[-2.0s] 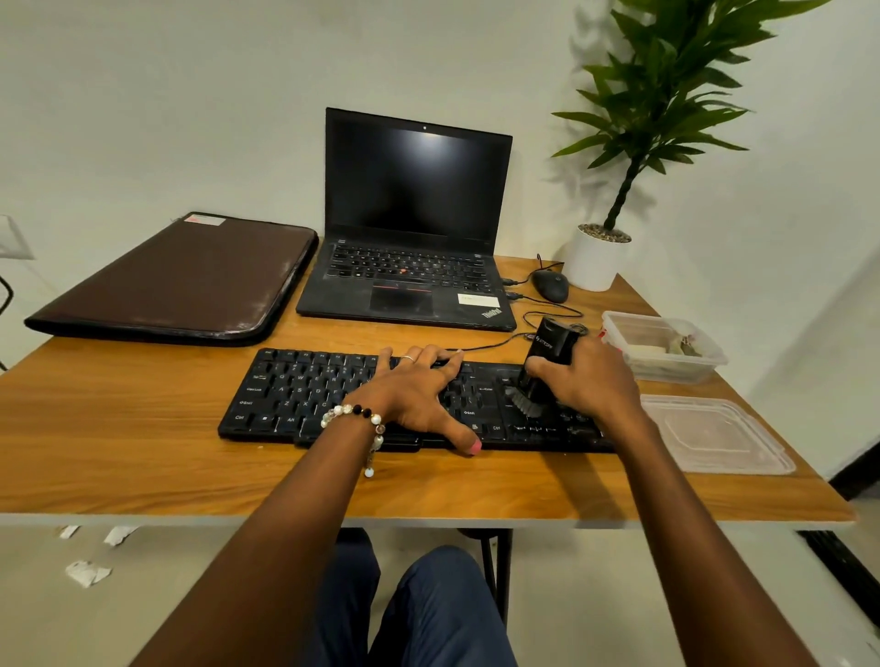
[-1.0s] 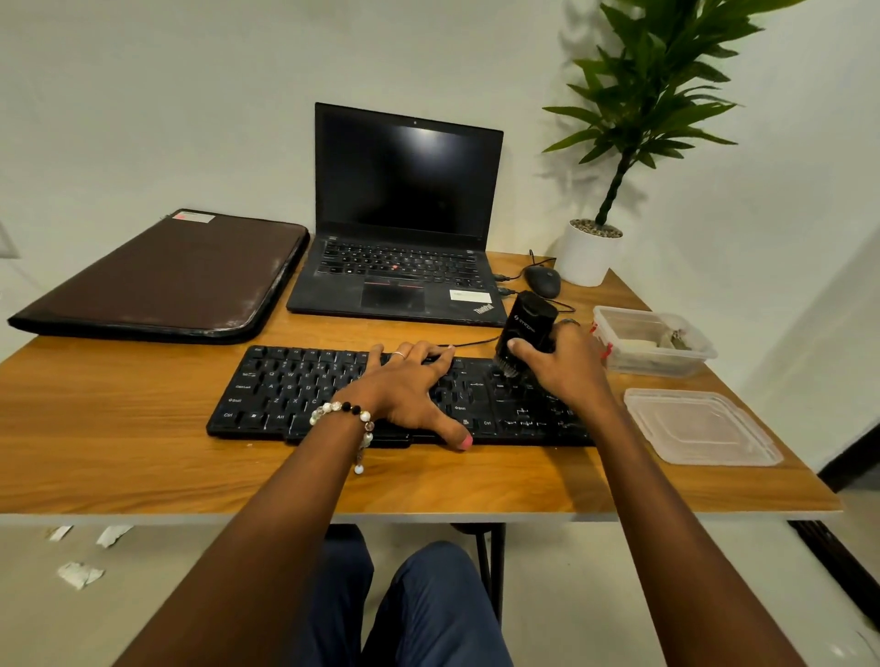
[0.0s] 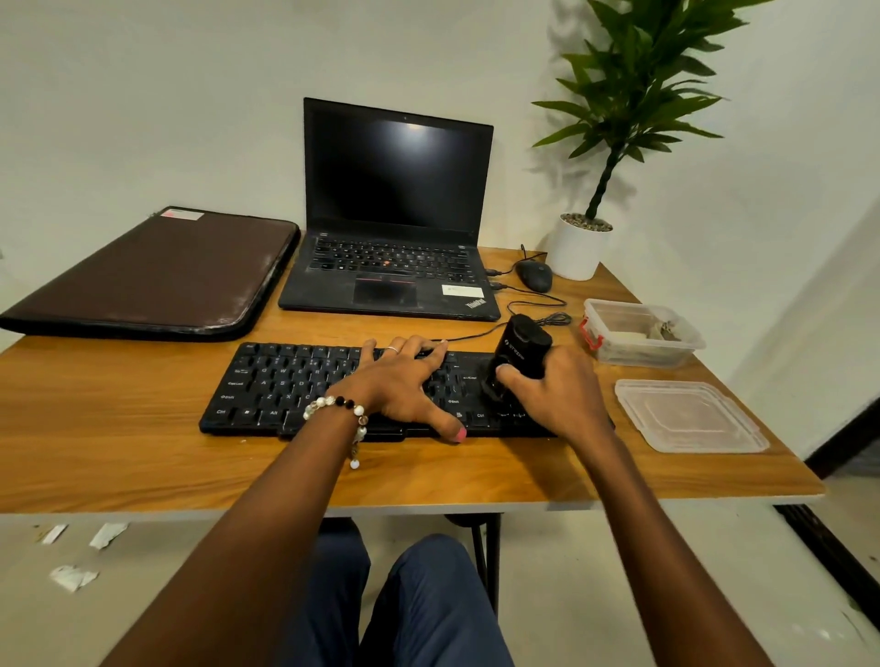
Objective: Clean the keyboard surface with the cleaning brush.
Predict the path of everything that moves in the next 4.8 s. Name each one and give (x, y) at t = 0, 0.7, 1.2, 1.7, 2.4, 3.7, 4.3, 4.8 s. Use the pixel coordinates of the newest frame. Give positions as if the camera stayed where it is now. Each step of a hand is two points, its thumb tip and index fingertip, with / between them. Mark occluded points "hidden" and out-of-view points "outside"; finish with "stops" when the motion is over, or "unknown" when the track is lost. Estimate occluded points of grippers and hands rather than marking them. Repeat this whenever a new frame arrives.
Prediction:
black cleaning brush: (516, 355) (531, 348) (527, 368) (551, 367) (552, 362) (573, 324) (570, 320) (584, 316)
left hand: (465, 430)/(448, 339) (462, 429)/(447, 338) (462, 431)/(446, 340) (462, 431)/(447, 340) (462, 433)/(446, 341) (506, 435)/(495, 342) stops
right hand: (498, 365)/(515, 361) (515, 343)/(526, 344) (518, 367)/(529, 359) (537, 371)/(561, 375) (534, 361)/(555, 367) (566, 337)/(578, 319) (553, 322)/(579, 326) (565, 314)/(589, 322)

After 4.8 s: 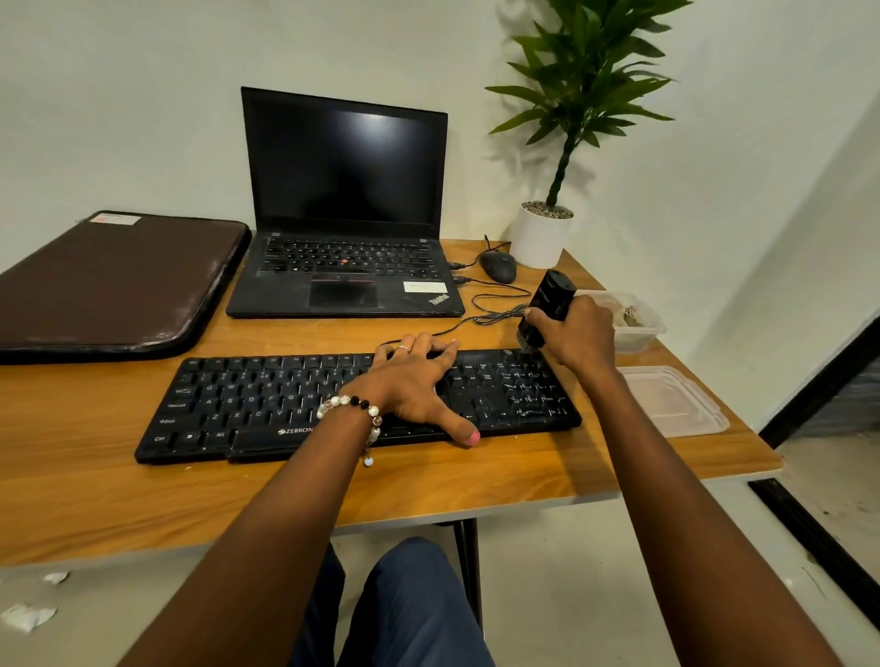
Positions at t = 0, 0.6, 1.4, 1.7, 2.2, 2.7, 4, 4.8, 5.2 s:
black cleaning brush: (547, 307) (556, 318) (521, 325) (551, 327) (546, 323) (527, 340) (549, 327) (545, 337) (528, 332)
right hand: (528, 306)/(553, 312) (540, 317)/(560, 321) (513, 331)/(522, 320) (545, 347)/(557, 331) (539, 338)/(555, 322) (509, 331)/(537, 330) (537, 326)/(557, 329) (531, 336)/(550, 342) (514, 332)/(533, 331)

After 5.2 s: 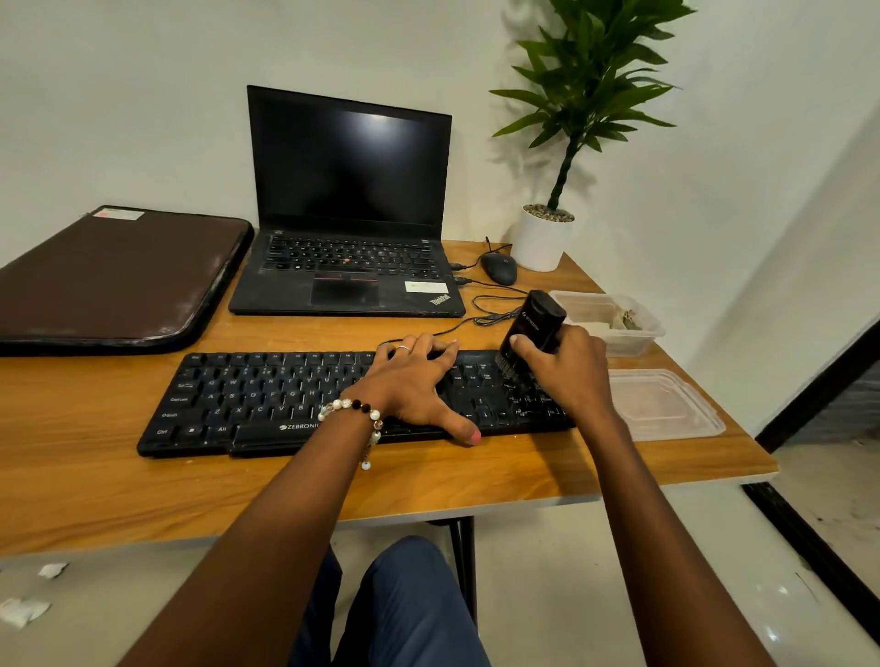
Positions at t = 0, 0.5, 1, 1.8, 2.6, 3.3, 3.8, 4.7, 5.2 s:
black cleaning brush: (529, 333) (536, 344) (553, 348) (552, 358) (568, 367) (567, 376) (534, 333) (579, 381) (574, 353)
right hand: (516, 332)/(534, 332) (523, 344)/(538, 342) (539, 357)/(550, 346) (541, 356)/(554, 355) (553, 366)/(569, 367) (556, 374)/(567, 370) (518, 336)/(543, 335) (559, 365)/(579, 365) (557, 355)/(580, 357)

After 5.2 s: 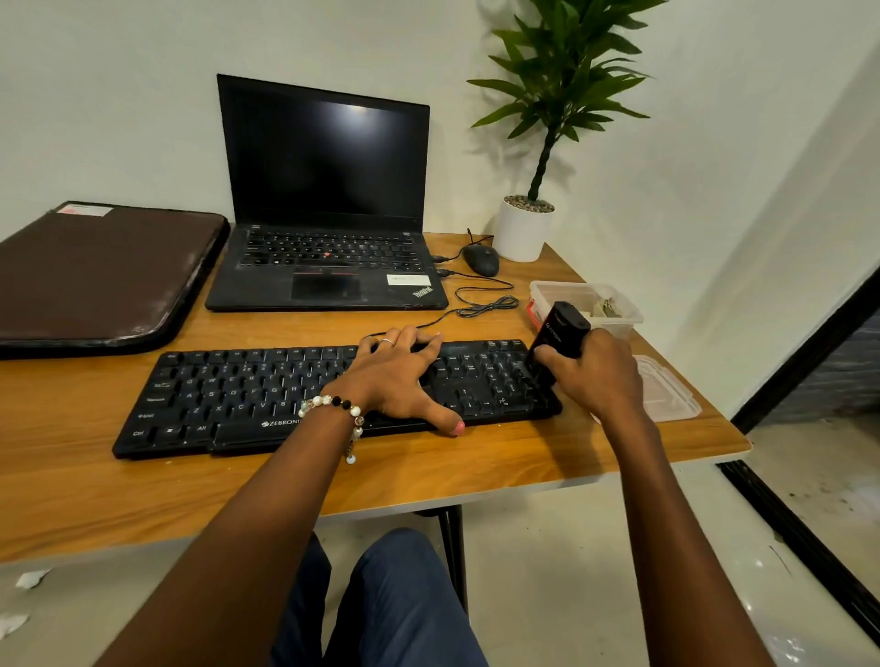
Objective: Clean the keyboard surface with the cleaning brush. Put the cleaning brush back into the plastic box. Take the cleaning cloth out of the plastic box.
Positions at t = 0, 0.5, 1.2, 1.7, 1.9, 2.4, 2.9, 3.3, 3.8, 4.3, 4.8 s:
black cleaning brush: (555, 341) (540, 319) (522, 345) (592, 336) (641, 343) (622, 376) stops
beige cleaning cloth: (598, 311) (598, 311) (598, 311) (598, 311) (598, 311) (598, 311) (572, 306) (572, 308) (569, 247) (376, 331) (177, 343)
left hand: (461, 425)/(444, 333) (461, 425)/(444, 332) (462, 425)/(444, 332) (461, 425)/(443, 333) (472, 407)/(448, 337) (499, 340)/(490, 314) (532, 315)/(553, 297) (524, 316)/(554, 302) (497, 285)/(514, 268) (258, 309)/(266, 296) (183, 461)/(163, 316)
right hand: (539, 344)/(561, 346) (524, 321)/(543, 323) (505, 346)/(527, 348) (582, 338)/(578, 339) (632, 342)/(636, 346) (633, 352)/(662, 362) (580, 316)/(571, 308) (568, 317)/(566, 311) (578, 237)/(565, 243) (369, 310)/(372, 310) (214, 341)/(213, 337)

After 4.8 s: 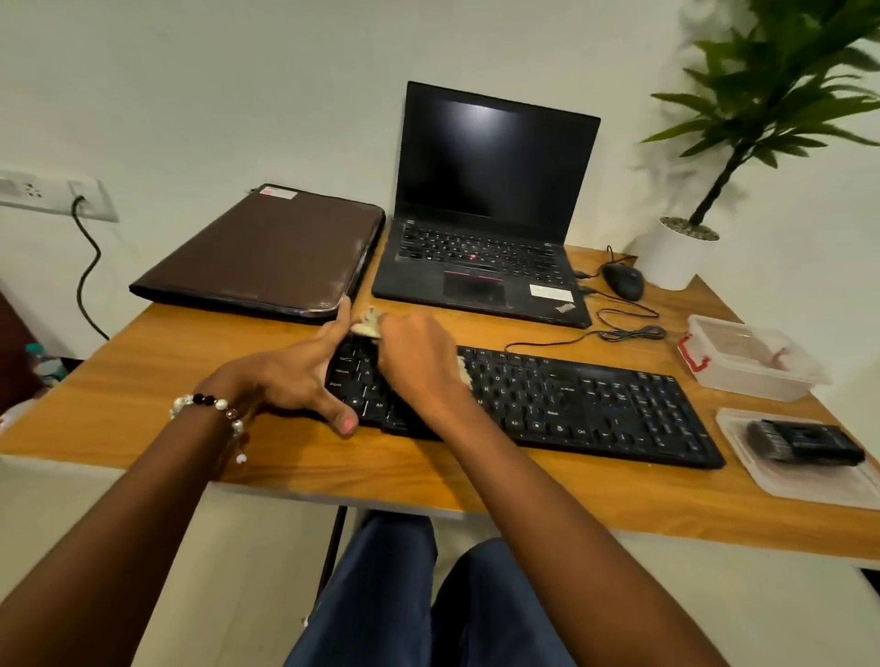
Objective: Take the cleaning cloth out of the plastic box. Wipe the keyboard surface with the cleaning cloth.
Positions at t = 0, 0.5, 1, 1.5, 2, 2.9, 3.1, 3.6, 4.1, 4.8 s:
beige cleaning cloth: (371, 327) (353, 329) (369, 335) (396, 342) (403, 347) (358, 382) (423, 352) (426, 352) (388, 355) (362, 365)
left hand: (361, 432)/(349, 299) (362, 426)/(332, 284) (362, 425)/(328, 283) (361, 425)/(330, 284) (364, 428)/(333, 286) (367, 426)/(333, 290) (368, 425)/(340, 294) (354, 434)/(345, 304) stops
right hand: (391, 329)/(387, 324) (368, 341)/(362, 333) (379, 352)/(379, 342) (410, 354)/(409, 342) (419, 360)/(415, 341) (382, 398)/(350, 365) (447, 368)/(436, 344) (449, 364)/(435, 338) (410, 365)/(385, 334) (377, 388)/(360, 347)

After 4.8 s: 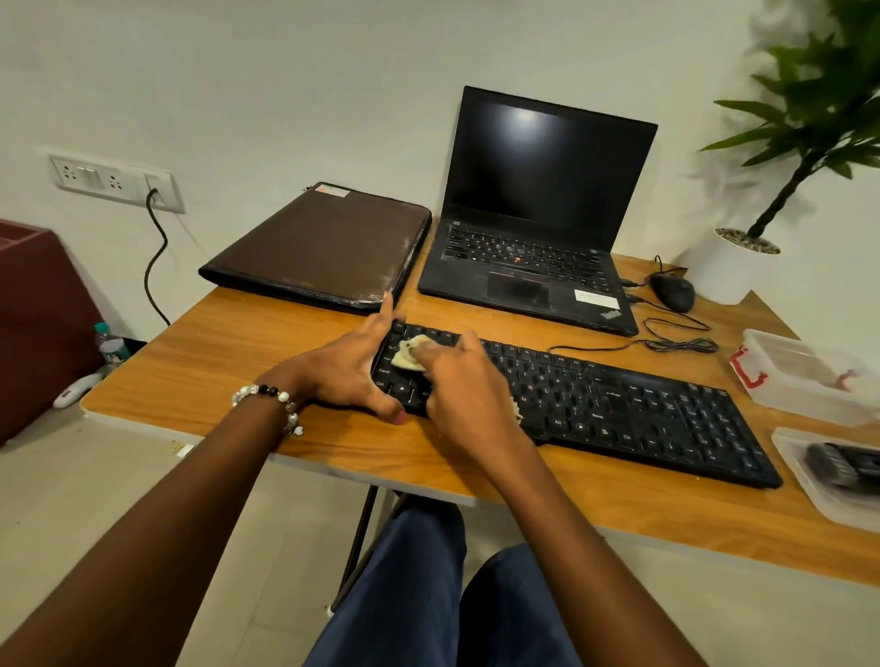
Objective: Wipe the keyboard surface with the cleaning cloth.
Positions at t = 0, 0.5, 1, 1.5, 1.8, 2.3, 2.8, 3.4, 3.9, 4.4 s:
beige cleaning cloth: (411, 353) (463, 354) (469, 357) (480, 346) (441, 376) (412, 378) (439, 361) (452, 366) (472, 360) (525, 359)
right hand: (424, 377)/(411, 336) (481, 376)/(465, 335) (490, 377)/(472, 339) (493, 364)/(486, 338) (470, 386)/(437, 359) (437, 389)/(407, 361) (464, 380)/(439, 338) (483, 383)/(452, 344) (486, 378)/(469, 341) (535, 379)/(529, 353)

